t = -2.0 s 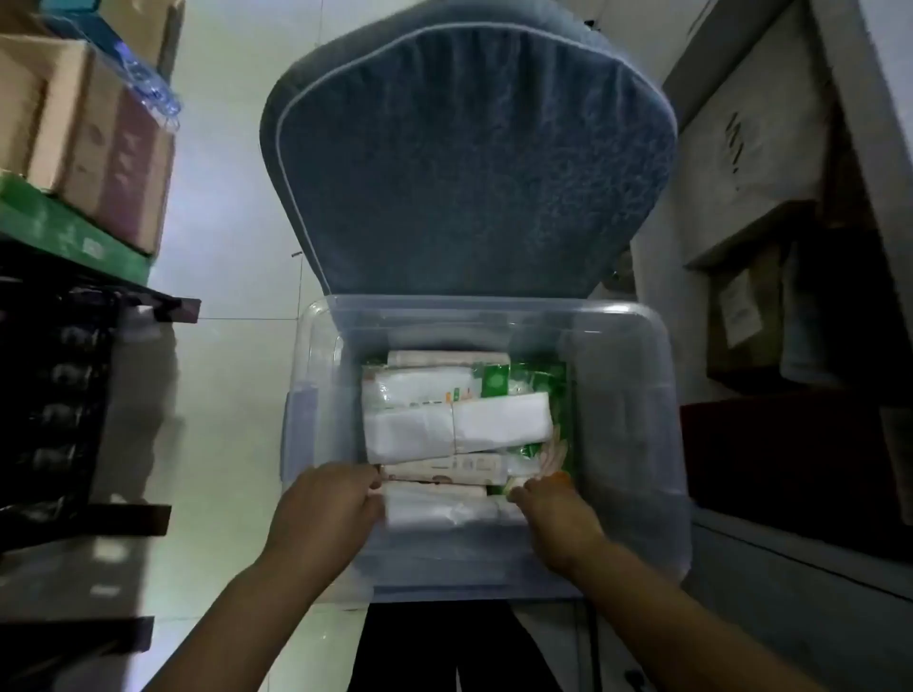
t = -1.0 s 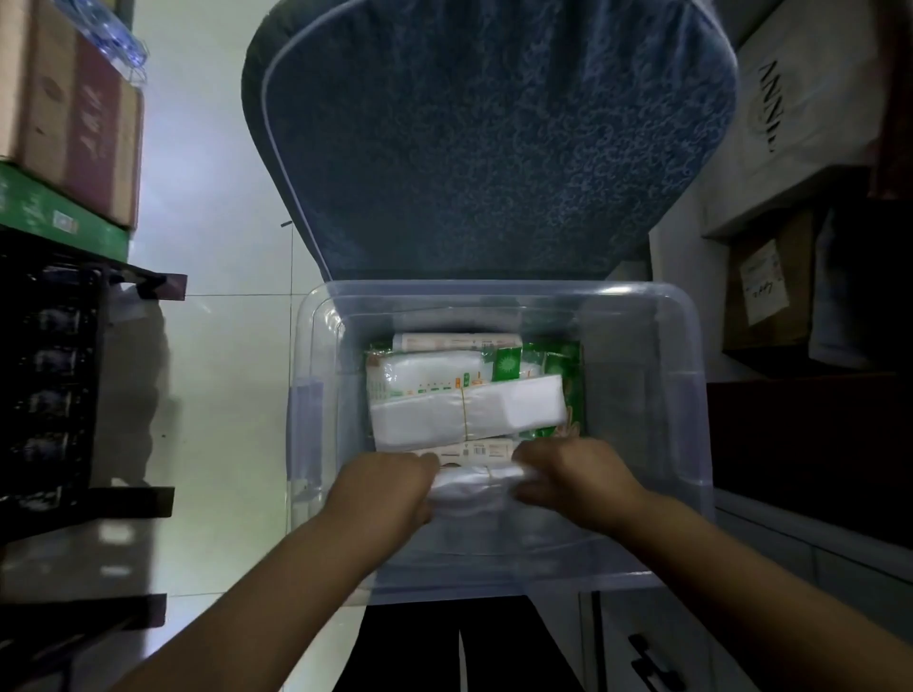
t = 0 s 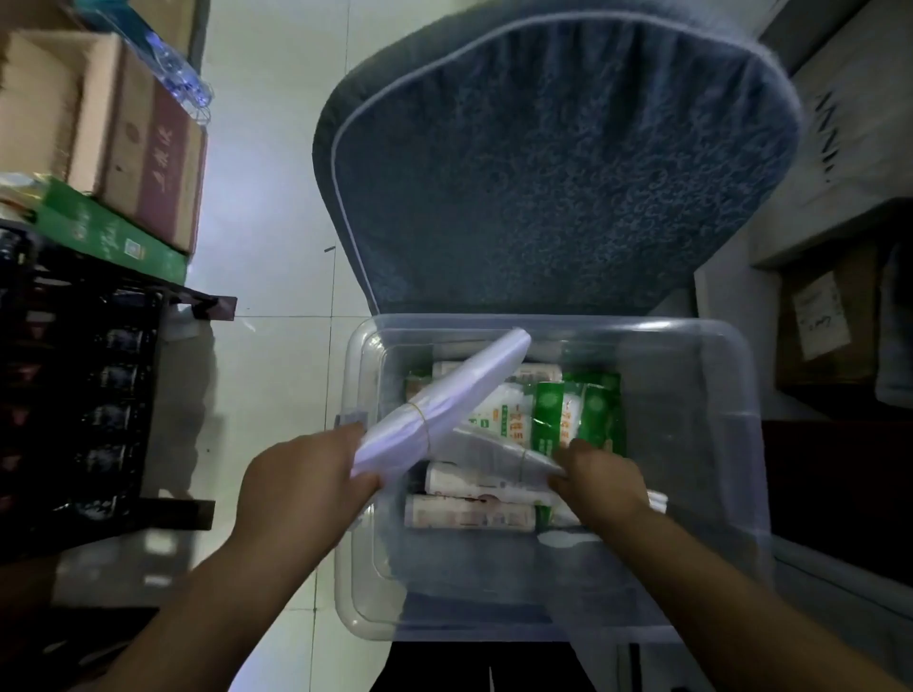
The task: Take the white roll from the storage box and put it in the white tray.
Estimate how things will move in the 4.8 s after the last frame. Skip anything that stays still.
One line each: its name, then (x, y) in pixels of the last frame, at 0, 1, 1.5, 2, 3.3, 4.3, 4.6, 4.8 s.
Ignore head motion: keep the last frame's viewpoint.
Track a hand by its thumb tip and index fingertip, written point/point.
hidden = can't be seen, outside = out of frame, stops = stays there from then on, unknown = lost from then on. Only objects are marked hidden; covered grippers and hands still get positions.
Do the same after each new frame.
white rubber-banded roll of bags: (425, 417) hidden hidden outside outside stops

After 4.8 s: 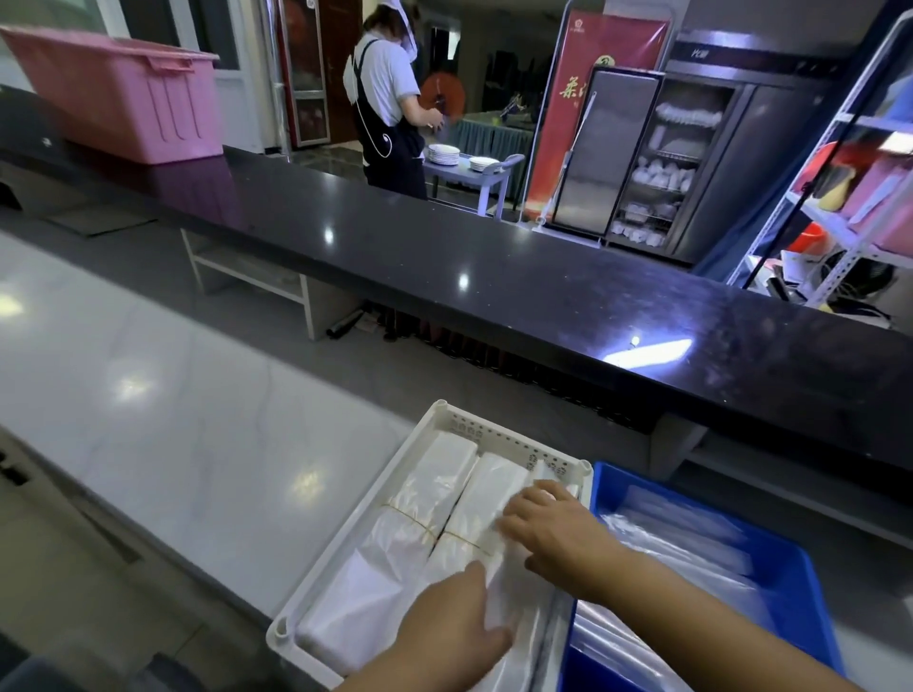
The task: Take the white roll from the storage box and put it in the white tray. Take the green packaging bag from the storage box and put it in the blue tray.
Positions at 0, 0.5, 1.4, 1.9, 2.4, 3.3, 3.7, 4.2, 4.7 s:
white rubber-banded roll of bags: (459, 545) (461, 541) (469, 523) stops
left hand: (514, 618)/(488, 586) (469, 591)/(472, 578) outside outside outside outside outside outside outside
right hand: (521, 553)/(488, 519) (497, 531)/(471, 508) (70, 691)/(57, 687) outside outside outside outside outside outside

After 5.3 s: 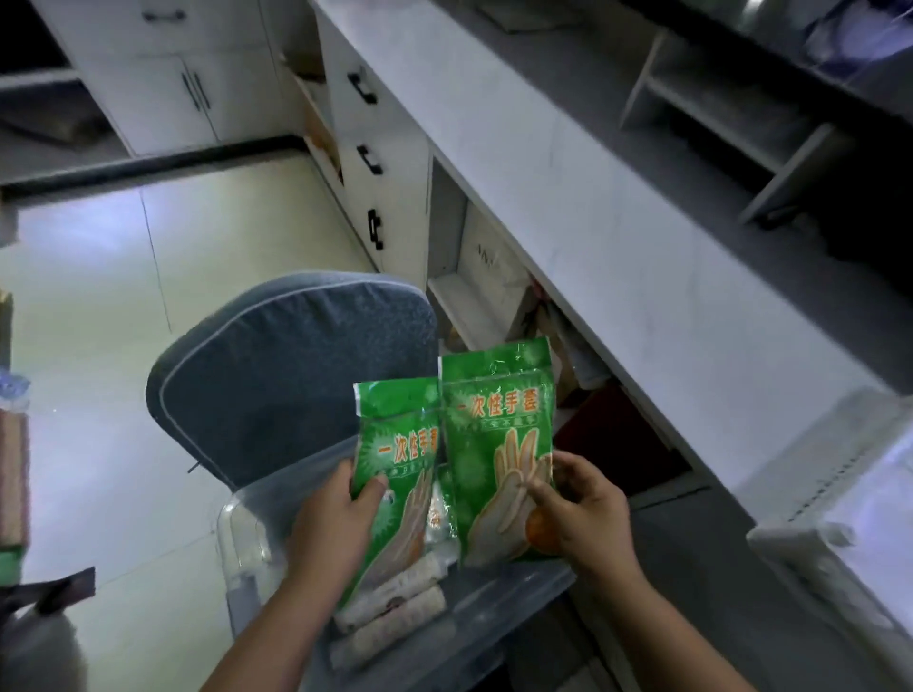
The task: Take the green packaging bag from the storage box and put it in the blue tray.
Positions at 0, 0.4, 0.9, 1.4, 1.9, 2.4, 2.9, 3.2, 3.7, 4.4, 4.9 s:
green packet of disposable gloves: (395, 492) (490, 401) (865, 514) outside outside outside outside outside outside outside outside
green packet of disposable gloves: (499, 454) (577, 418) outside outside outside outside outside outside outside outside outside
left hand: (384, 472)/(382, 485) (524, 362)/(544, 372) outside outside outside outside outside outside outside outside outside
right hand: (526, 484)/(533, 462) (648, 464)/(660, 437) outside outside outside outside outside outside outside outside outside

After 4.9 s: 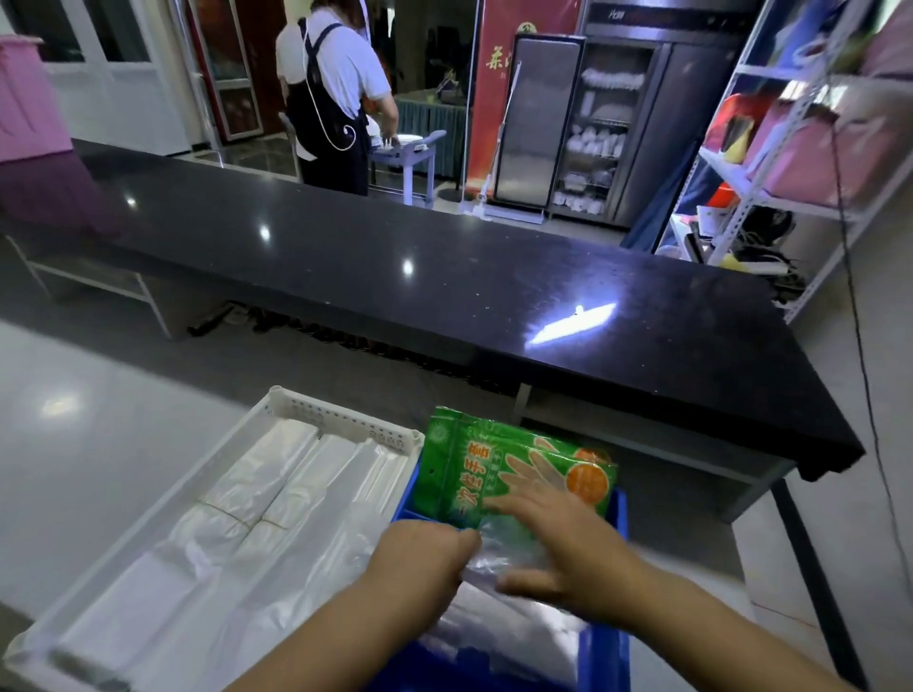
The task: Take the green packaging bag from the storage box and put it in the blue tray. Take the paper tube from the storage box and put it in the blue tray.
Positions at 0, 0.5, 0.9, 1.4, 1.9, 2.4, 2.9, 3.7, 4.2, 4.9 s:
green packet of disposable gloves: (516, 468) (516, 468) (516, 468) (516, 468) (518, 472) (513, 475) (519, 489) stops
green packet of disposable gloves: (514, 474) (514, 474) (514, 474) (514, 474) (518, 476) (514, 480) (518, 496) stops
bunch of loose clear plastic gloves: (492, 564) (499, 515) (502, 529) (488, 526) (523, 539) stops
left hand: (455, 554)/(464, 541) (457, 492)/(463, 487) (457, 503)/(463, 505) (432, 528)/(440, 522) (456, 453)/(469, 446) (462, 504)/(472, 495) (263, 627)/(265, 604) outside outside outside
right hand: (487, 583)/(474, 495) (558, 535)/(535, 512) (543, 537)/(531, 518) (531, 538)/(534, 547) (594, 489)/(592, 465) (575, 508)/(580, 477) (428, 604)/(407, 580) outside outside outside

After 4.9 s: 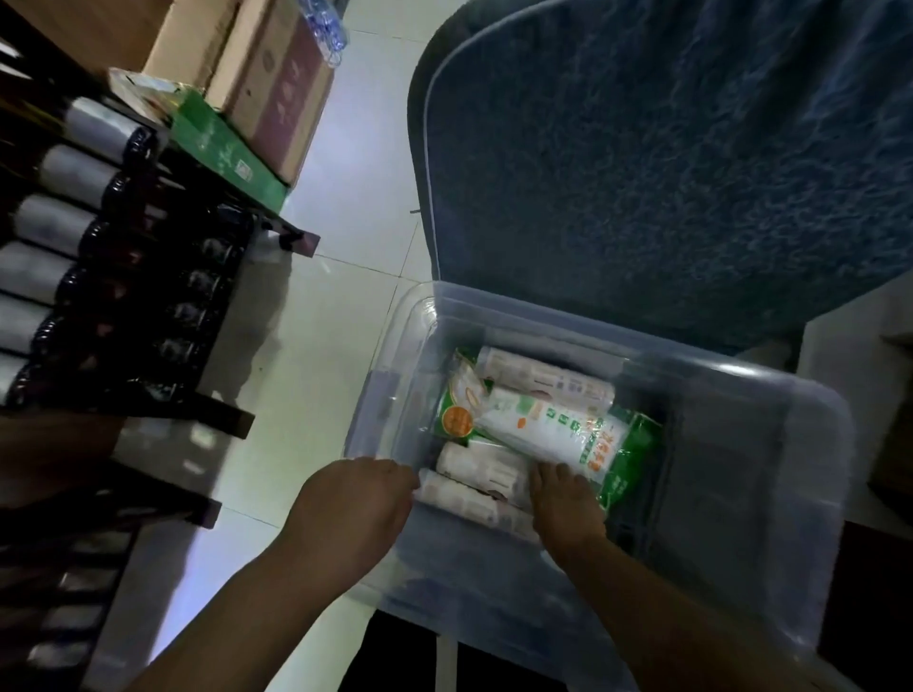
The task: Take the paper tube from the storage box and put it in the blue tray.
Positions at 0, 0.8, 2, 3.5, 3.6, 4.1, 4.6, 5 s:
white roll with printed label: (488, 472) (504, 465) (433, 539) hidden hidden hidden hidden hidden
white roll with printed label: (545, 380) (545, 380) (593, 484) hidden hidden hidden hidden hidden
left hand: (392, 526)/(401, 518) (422, 532)/(438, 456) (329, 620)/(338, 538) unknown
right hand: (548, 511)/(539, 473) (576, 415)/(563, 431) (602, 562)/(642, 522) unknown

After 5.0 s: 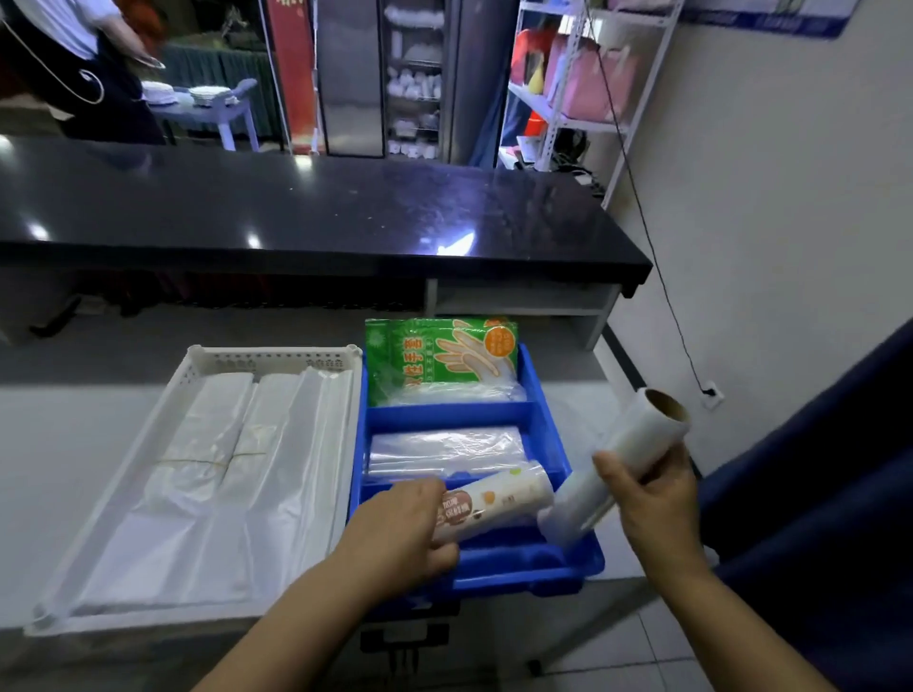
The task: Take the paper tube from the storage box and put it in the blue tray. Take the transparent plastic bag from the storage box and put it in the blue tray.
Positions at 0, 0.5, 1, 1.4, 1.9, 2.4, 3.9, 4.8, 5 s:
white roll with printed label: (482, 504) (510, 542) (487, 546) hidden hidden hidden hidden hidden hidden
cling film roll on cardboard tube: (613, 468) (676, 442) (556, 440) (479, 516) (460, 527) hidden hidden hidden hidden
left hand: (457, 546)/(446, 500) (486, 562)/(482, 514) (458, 519)/(451, 495) (336, 469)/(340, 472) (312, 498)/(317, 503) outside outside outside outside
right hand: (590, 458)/(630, 422) (639, 427)/(696, 400) (520, 447)/(537, 398) (433, 549)/(426, 489) (416, 511)/(401, 470) outside outside outside outside

